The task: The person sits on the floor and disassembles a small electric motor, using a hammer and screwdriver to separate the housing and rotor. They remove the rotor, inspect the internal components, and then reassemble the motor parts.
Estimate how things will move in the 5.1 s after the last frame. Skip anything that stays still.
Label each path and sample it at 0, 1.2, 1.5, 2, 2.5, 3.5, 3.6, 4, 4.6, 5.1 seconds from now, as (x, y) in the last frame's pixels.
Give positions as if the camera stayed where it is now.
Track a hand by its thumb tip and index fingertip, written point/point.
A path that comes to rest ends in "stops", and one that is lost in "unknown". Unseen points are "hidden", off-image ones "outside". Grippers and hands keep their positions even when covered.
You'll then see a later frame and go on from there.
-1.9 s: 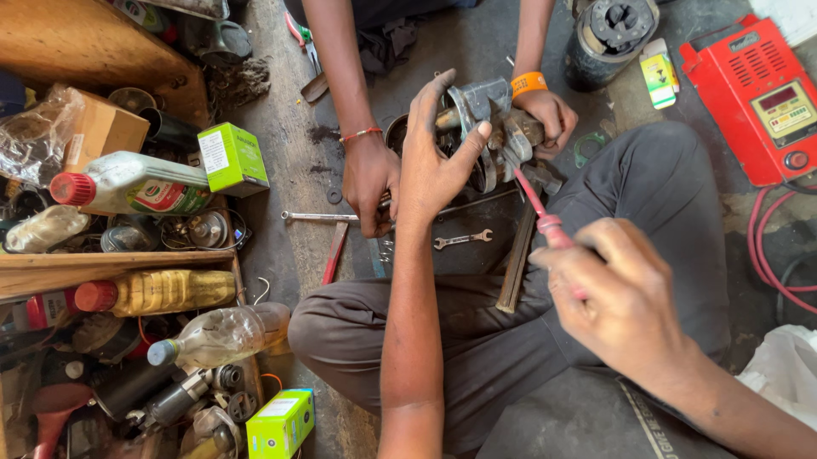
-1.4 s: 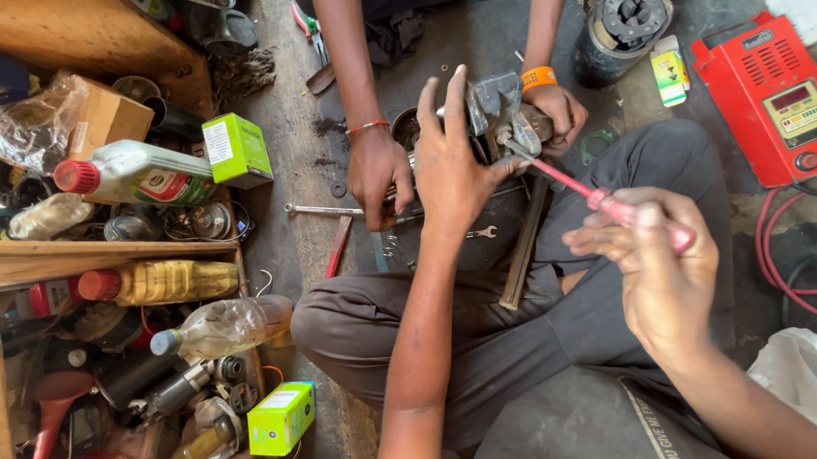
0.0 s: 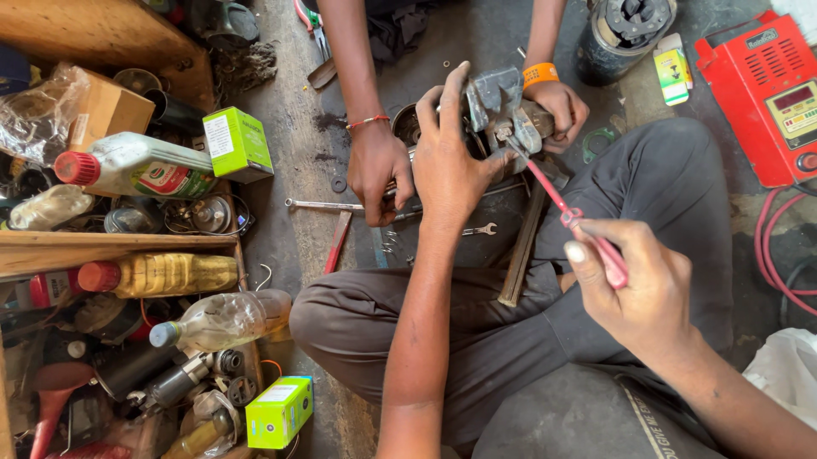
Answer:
right hand: (571, 243)/(589, 226) (552, 256)/(562, 232) (585, 242)/(599, 216) (567, 253)/(583, 237) (597, 244)/(585, 207) (593, 243)/(574, 217) (597, 240)/(571, 218) (567, 265)/(575, 217) (574, 252)/(566, 208) (589, 232)/(604, 195)

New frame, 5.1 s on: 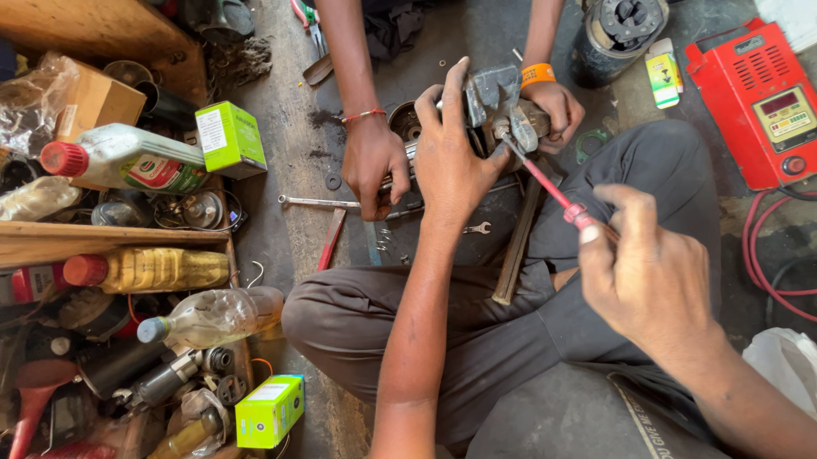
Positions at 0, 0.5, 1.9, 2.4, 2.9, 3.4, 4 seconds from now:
red-handled screwdriver: (573, 213) (563, 216) (561, 214) (561, 216) (558, 205) (563, 220) (558, 222)
left hand: (506, 149)/(457, 60) (510, 152)/(461, 59) (503, 150)/(451, 61) (503, 152)/(451, 62) (507, 154)/(453, 61) (520, 159)/(511, 180) (512, 150)/(532, 167)
right hand: (591, 225)/(605, 189) (568, 238)/(563, 203) (580, 221)/(549, 192) (555, 235)/(549, 193) (553, 217)/(545, 188) (565, 205)/(543, 185) (567, 239)/(541, 246)

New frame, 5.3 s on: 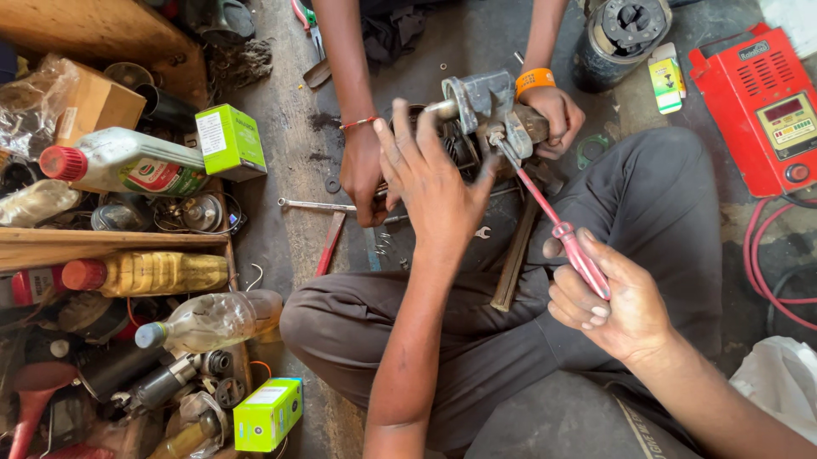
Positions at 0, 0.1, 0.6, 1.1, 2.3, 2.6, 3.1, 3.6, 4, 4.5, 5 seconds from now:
red-handled screwdriver: (559, 226) (561, 225) (558, 232) (560, 229) (625, 127) (605, 149) (519, 122) (541, 117) (523, 84) stops
starter motor housing with rotor: (479, 135) (479, 135) (481, 139) (478, 138) (471, 149) (480, 148) (470, 150) (470, 153) (470, 152) (472, 146) (476, 147)
left hand: (488, 158)/(425, 107) (499, 162)/(414, 86) (507, 175)/(446, 85) (503, 167)/(441, 88) (505, 149)/(498, 135) (521, 150)/(507, 128) (503, 153)/(483, 127) (502, 153)/(490, 128) (503, 151)/(499, 132) (494, 144)/(489, 143) (498, 151)/(496, 136)
right hand: (590, 235)/(552, 258) (594, 234)/(556, 258) (571, 248)/(547, 266) (566, 259)/(585, 252) (671, 34)/(649, 66) (623, 52)/(597, 93) (497, 138)/(506, 117) (524, 132)/(511, 121) (497, 117)/(488, 66) (495, 103)/(494, 79) (497, 105)/(496, 78)

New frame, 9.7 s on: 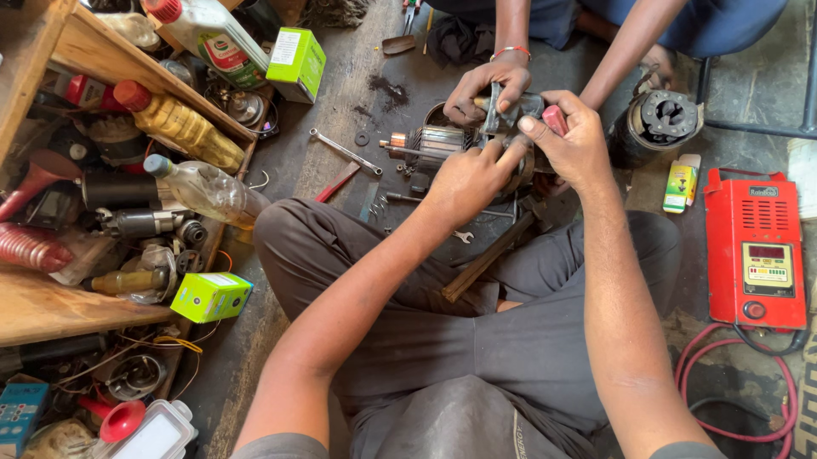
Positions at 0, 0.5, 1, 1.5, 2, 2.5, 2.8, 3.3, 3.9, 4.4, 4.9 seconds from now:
left hand: (503, 167)/(510, 149) (509, 169)/(508, 147) (509, 164)/(504, 148) (523, 152)/(507, 143) (526, 162)/(509, 149) (527, 162)/(516, 139) (527, 153)/(512, 145) (525, 161)/(512, 149) (522, 172)/(517, 147) stops

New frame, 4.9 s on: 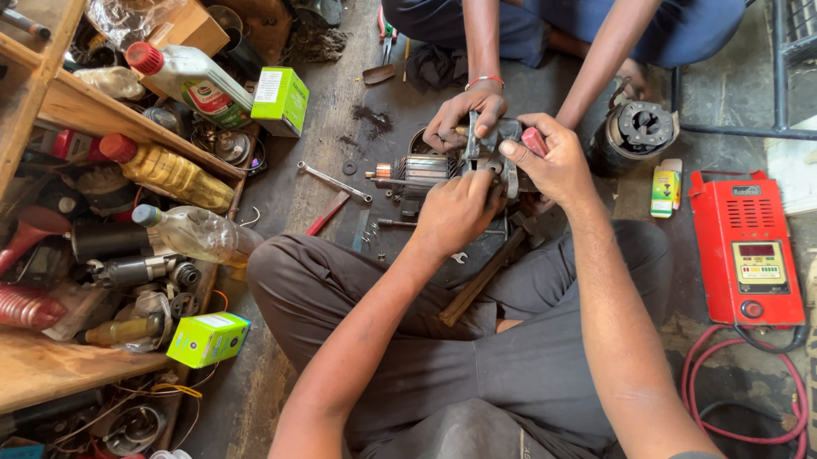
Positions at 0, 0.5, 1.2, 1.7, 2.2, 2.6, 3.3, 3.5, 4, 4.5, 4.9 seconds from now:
red-handled screwdriver: (535, 143) (538, 148) (618, 176) (576, 191) (562, 200) (546, 212) stops
starter motor housing with rotor: (470, 171) (472, 181) (478, 183) (472, 175) (483, 175) (471, 180) (461, 186) (492, 179) (518, 154) (495, 161) (505, 154)
left hand: (500, 195)/(489, 178) (344, 161)/(333, 159) (398, 179)/(381, 164) (416, 196)/(414, 160) (421, 203)/(433, 177) (359, 166)/(400, 154) (368, 172)/(420, 152) (413, 133)/(460, 136) (521, 94)/(511, 118) (479, 91)/(493, 112) (521, 170)/(456, 127)
right hand: (503, 148)/(510, 128) (507, 149)/(514, 129) (603, 169)/(611, 165) (575, 193)/(575, 174) (579, 200)/(584, 179) (549, 166)/(558, 146) (479, 173)/(490, 126) (531, 173)/(555, 140) (544, 168)/(560, 145) (539, 169)/(552, 153) (541, 174)/(552, 153)

